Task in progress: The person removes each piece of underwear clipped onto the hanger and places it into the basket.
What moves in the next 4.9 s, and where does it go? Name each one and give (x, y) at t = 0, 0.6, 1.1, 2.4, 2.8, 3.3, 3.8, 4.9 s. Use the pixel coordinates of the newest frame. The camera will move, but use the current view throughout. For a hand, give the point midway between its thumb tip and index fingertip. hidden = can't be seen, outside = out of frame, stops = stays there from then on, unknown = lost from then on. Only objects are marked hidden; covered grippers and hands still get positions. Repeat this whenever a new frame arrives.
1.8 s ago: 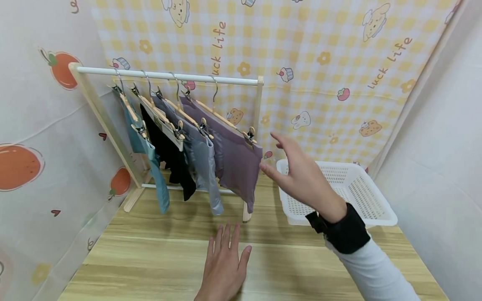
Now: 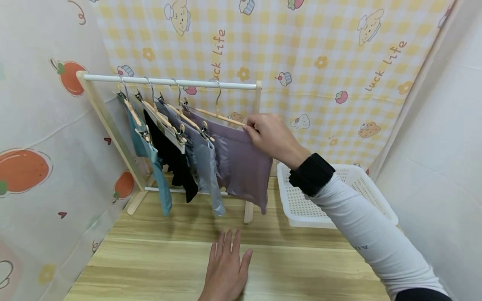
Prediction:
purple underwear: (238, 161) (248, 164) (267, 200) (279, 251) (278, 253) (277, 252) (277, 251) (259, 272)
wooden clip hanger: (218, 116) (238, 122) (261, 161) (270, 234) (270, 234) (267, 231) stops
left hand: (243, 241) (243, 241) (240, 240) (258, 232) (259, 237) (255, 235) stops
right hand: (243, 130) (268, 141) (291, 181) (310, 245) (309, 241) (320, 236) (324, 236) (327, 235)

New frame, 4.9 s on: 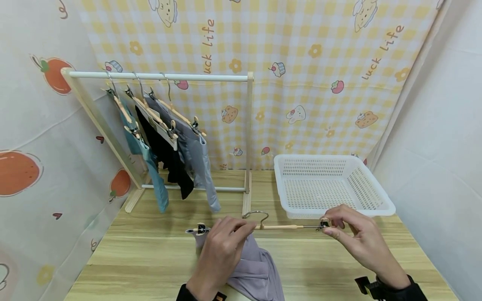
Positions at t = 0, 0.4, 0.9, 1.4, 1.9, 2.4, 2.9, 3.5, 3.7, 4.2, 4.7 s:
purple underwear: (255, 268) (255, 269) (255, 270) (254, 270) (259, 275) (265, 279) (266, 280) (256, 272) stops
wooden clip hanger: (261, 227) (261, 227) (260, 226) (256, 222) (268, 228) (272, 233) (276, 235) (290, 228) (293, 227) stops
left hand: (251, 230) (250, 230) (249, 230) (248, 226) (257, 231) (264, 235) (266, 237) (241, 216) (236, 215) (238, 219) (235, 220)
right hand: (323, 229) (320, 229) (316, 225) (309, 211) (283, 221) (270, 236) (273, 236) (284, 231) (288, 228) stops

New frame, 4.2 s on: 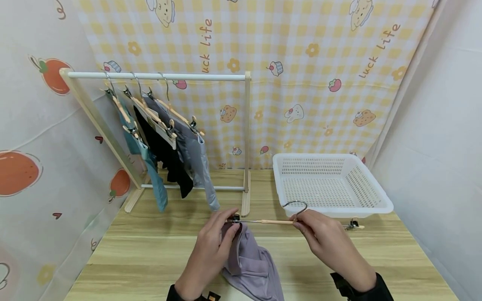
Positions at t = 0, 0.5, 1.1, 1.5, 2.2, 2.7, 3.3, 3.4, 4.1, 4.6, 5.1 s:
wooden clip hanger: (294, 222) (291, 223) (289, 225) (289, 225) (289, 224) (290, 225) (281, 230) (279, 231) (271, 233) (264, 230) (243, 222)
left hand: (236, 218) (234, 219) (229, 220) (229, 220) (230, 217) (234, 213) (259, 222) (264, 226) (268, 237) (259, 232) (238, 224)
right hand: (291, 225) (290, 225) (286, 228) (286, 228) (287, 228) (286, 229) (278, 233) (276, 233) (271, 237) (269, 235) (264, 239)

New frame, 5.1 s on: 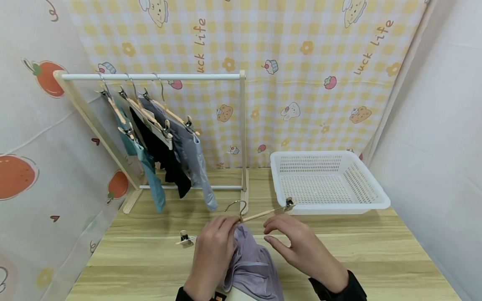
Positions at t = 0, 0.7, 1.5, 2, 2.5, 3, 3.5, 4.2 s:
purple underwear: (251, 266) (240, 265) (237, 265) (238, 264) (245, 268) (258, 268) (286, 241) (318, 177)
right hand: (261, 237) (235, 256) (229, 268) (241, 264) (251, 264) (266, 260) (294, 232) (325, 166)

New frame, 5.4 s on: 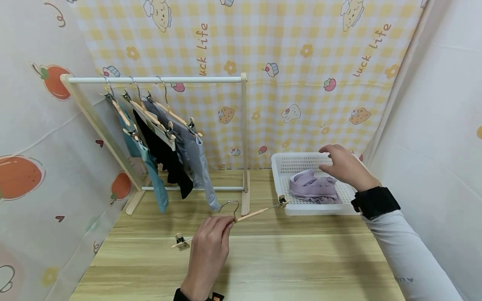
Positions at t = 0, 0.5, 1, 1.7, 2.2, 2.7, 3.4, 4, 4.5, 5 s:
wooden clip hanger: (236, 220) (240, 223) (244, 225) (248, 227) (253, 221) (271, 201) (254, 152) (234, 113) (228, 106) (225, 112)
left hand: (230, 224) (235, 227) (239, 229) (242, 230) (243, 229) (240, 228) (239, 230) stops
right hand: (318, 160) (293, 171) (269, 204) (267, 227) (275, 220) (291, 203) (276, 158) (254, 119) (245, 112) (245, 119)

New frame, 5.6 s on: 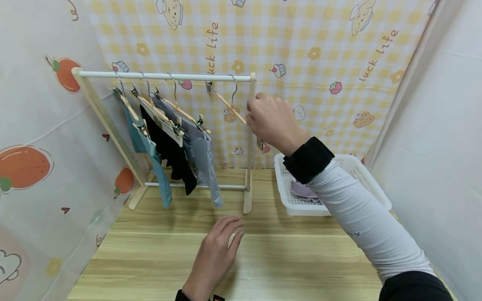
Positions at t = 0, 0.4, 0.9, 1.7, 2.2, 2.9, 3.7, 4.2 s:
gray-blue underwear: (199, 154) (199, 154) (201, 161) (203, 160) (200, 145) (217, 176) (255, 206) (278, 233)
wooden clip hanger: (177, 109) (177, 109) (177, 109) (177, 108) (182, 99) (207, 136) (257, 176) (281, 209)
left hand: (242, 231) (242, 231) (242, 232) (239, 231) (240, 232) (242, 231) (238, 230) (232, 226)
right hand: (247, 112) (220, 108) (192, 121) (197, 123) (201, 111) (229, 152) (285, 193) (313, 222)

